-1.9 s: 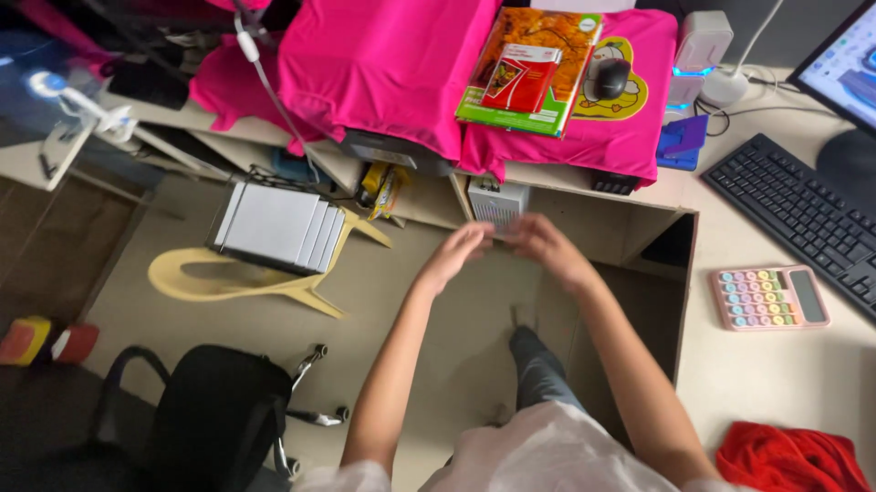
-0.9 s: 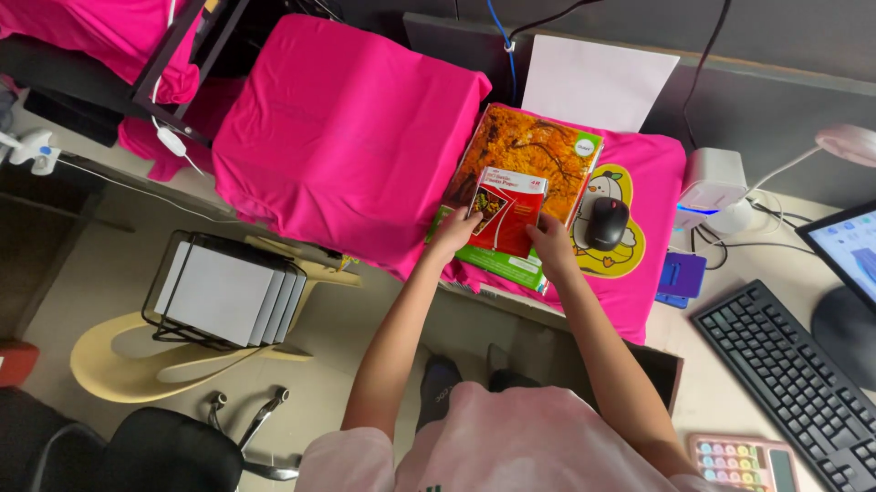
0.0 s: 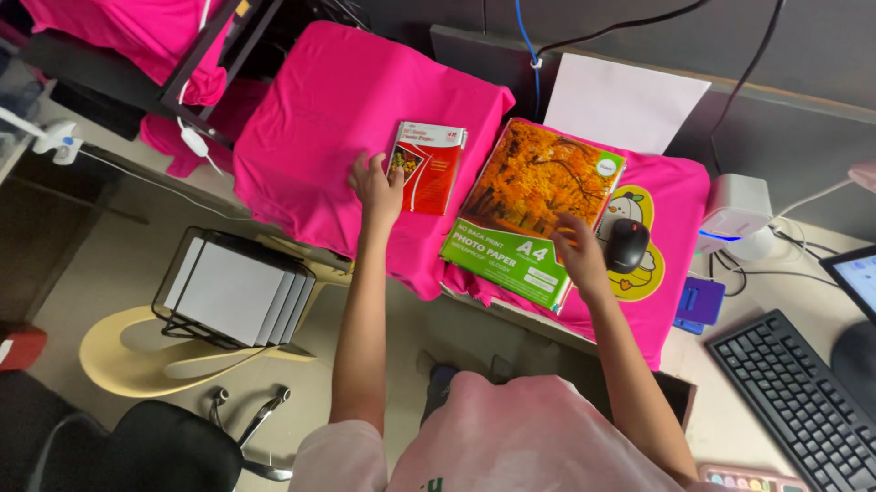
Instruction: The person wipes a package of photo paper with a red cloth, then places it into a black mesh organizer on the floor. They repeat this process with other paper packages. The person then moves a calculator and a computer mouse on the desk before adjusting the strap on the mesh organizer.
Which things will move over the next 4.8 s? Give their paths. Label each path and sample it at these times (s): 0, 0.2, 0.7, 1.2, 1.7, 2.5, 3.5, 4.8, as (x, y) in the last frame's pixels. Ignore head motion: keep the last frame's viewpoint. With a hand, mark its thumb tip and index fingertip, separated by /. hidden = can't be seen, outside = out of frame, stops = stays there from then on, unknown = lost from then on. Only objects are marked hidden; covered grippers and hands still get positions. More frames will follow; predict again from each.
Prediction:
left hand: (395, 167)/(379, 154) (461, 202)/(465, 189) (500, 232)/(474, 207) (499, 251)/(496, 226) (328, 336)/(331, 325) (256, 360)/(260, 359) (236, 351)/(244, 346) (250, 353)/(259, 350)
right hand: (550, 236)/(551, 218) (579, 257)/(593, 239) (574, 252)/(578, 242) (518, 265)/(527, 234) (343, 336)/(330, 322) (279, 307)/(280, 307) (263, 300)/(265, 294) (282, 305)/(287, 302)

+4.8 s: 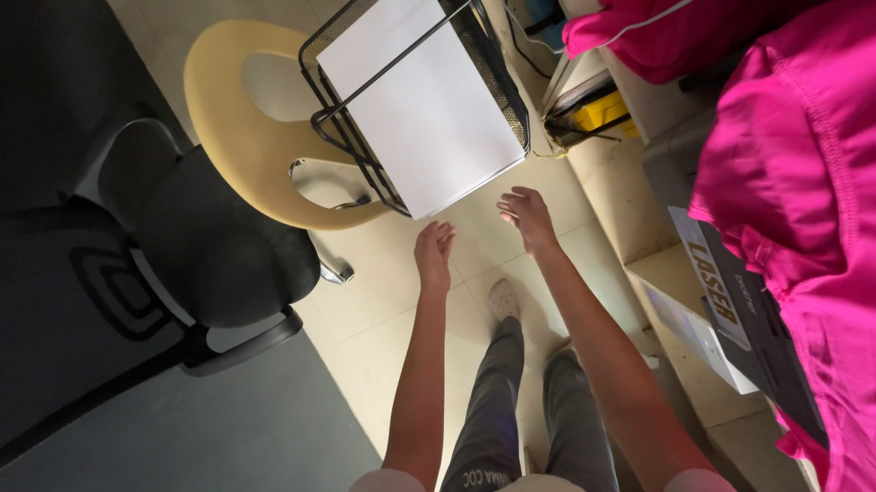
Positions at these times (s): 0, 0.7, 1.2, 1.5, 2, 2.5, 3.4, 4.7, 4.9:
white paper sheet: hidden hidden hidden (480, 191) (499, 223) (526, 267) (492, 212) hidden hidden
left hand: (433, 226)/(438, 221) (448, 222)/(428, 208) (443, 207)/(431, 200) (444, 212)/(432, 210) (472, 272)/(462, 261) (502, 335)/(491, 320) (466, 256)/(453, 247) (411, 203)/(444, 192) (409, 207)/(422, 200)
right hand: (513, 196)/(513, 186) (519, 175)/(527, 150) (511, 165)/(520, 156) (514, 170)/(522, 167) (560, 264)/(562, 246) (604, 331)/(604, 311) (557, 236)/(558, 216) (512, 160)/(529, 145) (510, 161)/(527, 143)

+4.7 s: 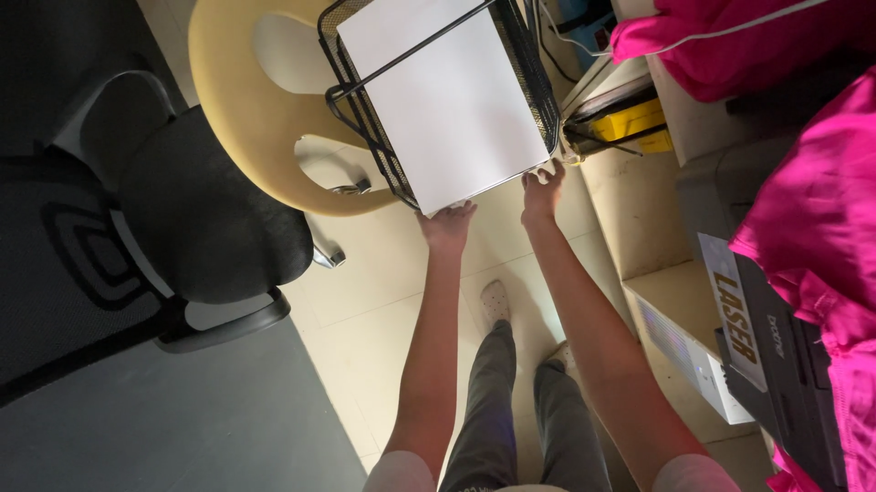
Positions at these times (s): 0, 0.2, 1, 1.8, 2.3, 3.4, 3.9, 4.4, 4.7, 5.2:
orange and green A4 photo paper pack: hidden hidden hidden outside outside outside hidden outside (588, 432) (544, 299)
left hand: (414, 209)/(450, 199) (412, 214)/(425, 206) (432, 225)/(448, 220) outside outside outside outside outside (500, 434)/(479, 399) (479, 312)/(466, 289)
right hand: (530, 174)/(550, 160) (528, 176)/(549, 157) (521, 202)/(541, 178) outside outside outside unknown

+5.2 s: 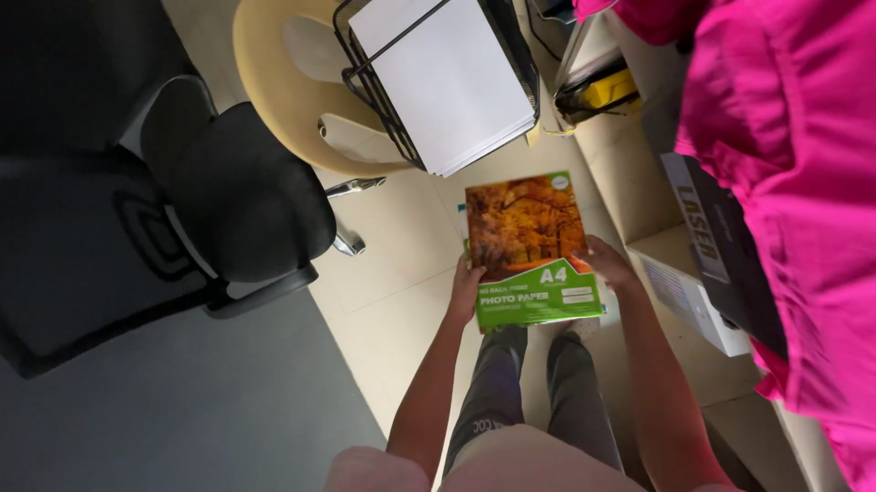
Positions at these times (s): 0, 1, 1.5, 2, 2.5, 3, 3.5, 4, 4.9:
orange and green A4 photo paper pack: (531, 250) (509, 196) (511, 207) (507, 197) (506, 196) (506, 199) (508, 195) (507, 189) (493, 176)
left hand: (480, 269)/(468, 253) (486, 237)/(470, 215) (477, 226)/(470, 222) (475, 216)/(461, 202) (472, 215)/(456, 203) (468, 210)/(458, 205) (468, 206)/(454, 194) (462, 204)/(465, 216) (459, 202)/(451, 195)
right hand: (572, 251)/(571, 241) (552, 202)/(553, 191) (553, 214)/(555, 200) (549, 185)/(552, 176) (546, 181)/(548, 171) (548, 189)/(551, 178) (546, 184)/(549, 172) (539, 161)/(542, 151) (536, 190)/(539, 191)

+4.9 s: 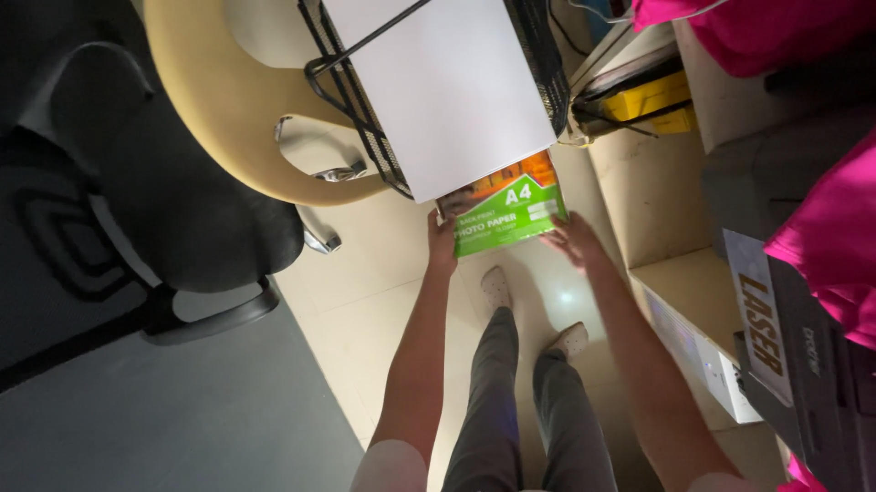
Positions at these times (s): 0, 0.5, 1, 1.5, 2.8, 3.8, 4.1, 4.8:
small red photo paper pack: hidden hidden hidden hidden outside outside (590, 405) (499, 213)
orange and green A4 photo paper pack: (498, 195) (500, 184) (483, 179) hidden hidden hidden hidden hidden
left hand: (453, 217)/(444, 207) (445, 217)/(453, 211) (426, 198)/(449, 184) (413, 190)/(428, 173) outside outside/(726, 458) (540, 397)/(540, 362) (479, 225)/(482, 223)
right hand: (548, 216)/(550, 214) (525, 193)/(524, 184) (519, 169)/(530, 149) (520, 150)/(521, 138) outside outside (643, 442)/(657, 392) (526, 227)/(527, 212)

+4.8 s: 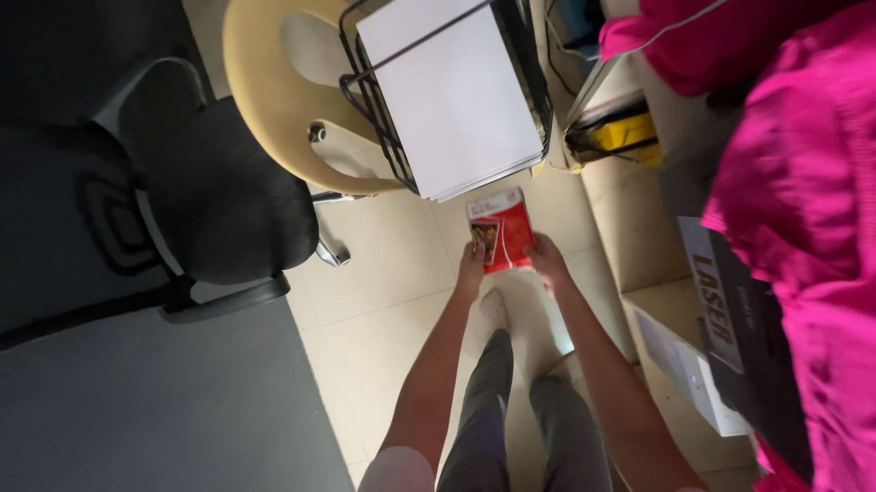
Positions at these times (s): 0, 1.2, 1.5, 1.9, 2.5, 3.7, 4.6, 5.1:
small red photo paper pack: (501, 231) (473, 193) hidden hidden hidden hidden hidden hidden
left hand: (483, 242)/(485, 243) (455, 204)/(459, 200) (454, 196)/(459, 193) (457, 203)/(452, 193) (462, 253)/(464, 237) outside outside outside
right hand: (525, 245)/(526, 233) (492, 183)/(498, 177) (487, 182)/(497, 175) (487, 188)/(493, 173) (484, 249)/(481, 228) outside outside outside

